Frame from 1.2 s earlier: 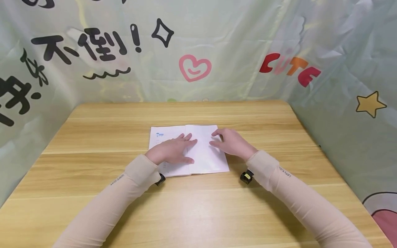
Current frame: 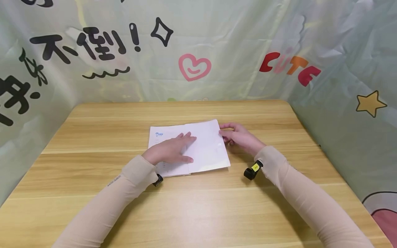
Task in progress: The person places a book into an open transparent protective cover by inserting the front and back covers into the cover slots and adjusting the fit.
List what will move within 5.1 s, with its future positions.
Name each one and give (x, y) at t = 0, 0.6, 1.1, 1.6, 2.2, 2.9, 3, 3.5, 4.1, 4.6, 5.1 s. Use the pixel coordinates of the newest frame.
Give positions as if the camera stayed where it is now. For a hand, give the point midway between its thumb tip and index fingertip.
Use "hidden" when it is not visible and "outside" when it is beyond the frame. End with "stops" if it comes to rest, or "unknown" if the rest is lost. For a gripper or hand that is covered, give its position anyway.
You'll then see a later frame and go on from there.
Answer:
yellow book in clear cover: (189, 148) (192, 146) (199, 145) (211, 143) (212, 144) (202, 145) stops
left hand: (197, 149) (200, 146) (200, 146) (191, 145) (188, 146) (186, 143) (186, 142) (187, 137) (189, 148) stops
right hand: (221, 132) (220, 137) (229, 134) (241, 130) (241, 127) (223, 123) (219, 126) (206, 145) (205, 155) (205, 154) (214, 148)

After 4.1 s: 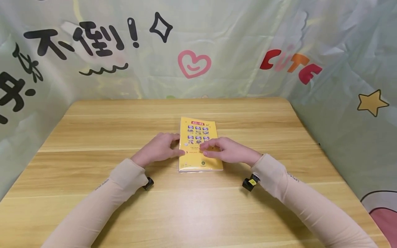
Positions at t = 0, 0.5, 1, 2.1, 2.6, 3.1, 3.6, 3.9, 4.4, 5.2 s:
left hand: (188, 147) (187, 142) (186, 144) (185, 142) (185, 142) (187, 146) (203, 127) (210, 121) (205, 115) (206, 117)
right hand: (205, 153) (205, 153) (214, 146) (225, 157) (223, 159) (223, 162) (216, 164) stops

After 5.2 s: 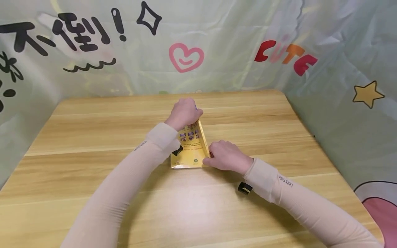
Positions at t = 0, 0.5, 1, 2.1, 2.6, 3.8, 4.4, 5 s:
yellow book in clear cover: (190, 139) (188, 139) (187, 137) (188, 132) (192, 131) (206, 133) (192, 143) (192, 147)
left hand: (201, 113) (199, 113) (195, 107) (193, 100) (194, 99) (193, 100) (181, 117) (175, 131)
right hand: (213, 163) (210, 163) (206, 159) (215, 138) (218, 131) (228, 115) (224, 120) (223, 120)

